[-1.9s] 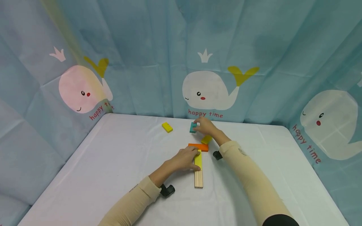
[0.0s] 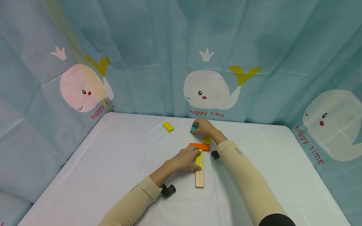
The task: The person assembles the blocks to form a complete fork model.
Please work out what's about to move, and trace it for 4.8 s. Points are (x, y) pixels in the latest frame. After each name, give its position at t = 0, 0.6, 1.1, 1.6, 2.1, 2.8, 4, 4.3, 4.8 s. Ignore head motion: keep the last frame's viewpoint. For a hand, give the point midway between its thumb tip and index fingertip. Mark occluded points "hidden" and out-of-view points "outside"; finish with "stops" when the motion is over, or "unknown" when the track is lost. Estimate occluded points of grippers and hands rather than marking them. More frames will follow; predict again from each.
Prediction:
teal rectangular block: (194, 128) (193, 129) (197, 129) (199, 132) (199, 136) stops
right hand: (189, 130) (188, 130) (192, 131) (193, 134) (194, 138) (194, 140) stops

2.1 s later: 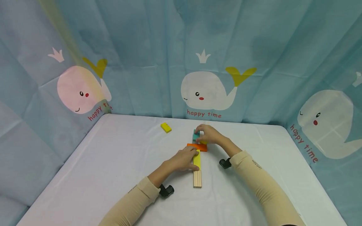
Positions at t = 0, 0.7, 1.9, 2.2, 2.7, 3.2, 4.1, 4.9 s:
right hand: (191, 138) (192, 140) (193, 141) (193, 141) (192, 141) (193, 141) (196, 147) (194, 161)

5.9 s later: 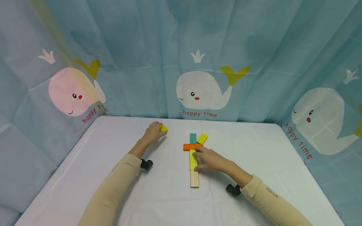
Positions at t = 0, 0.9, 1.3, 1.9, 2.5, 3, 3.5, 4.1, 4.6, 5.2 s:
short yellow block: (162, 128) (163, 128) (163, 128) (162, 128) (166, 129) (174, 133) (180, 134) (184, 136) stops
left hand: (160, 129) (158, 128) (159, 128) (159, 128) (163, 130) (173, 133) (179, 135) (183, 137) stops

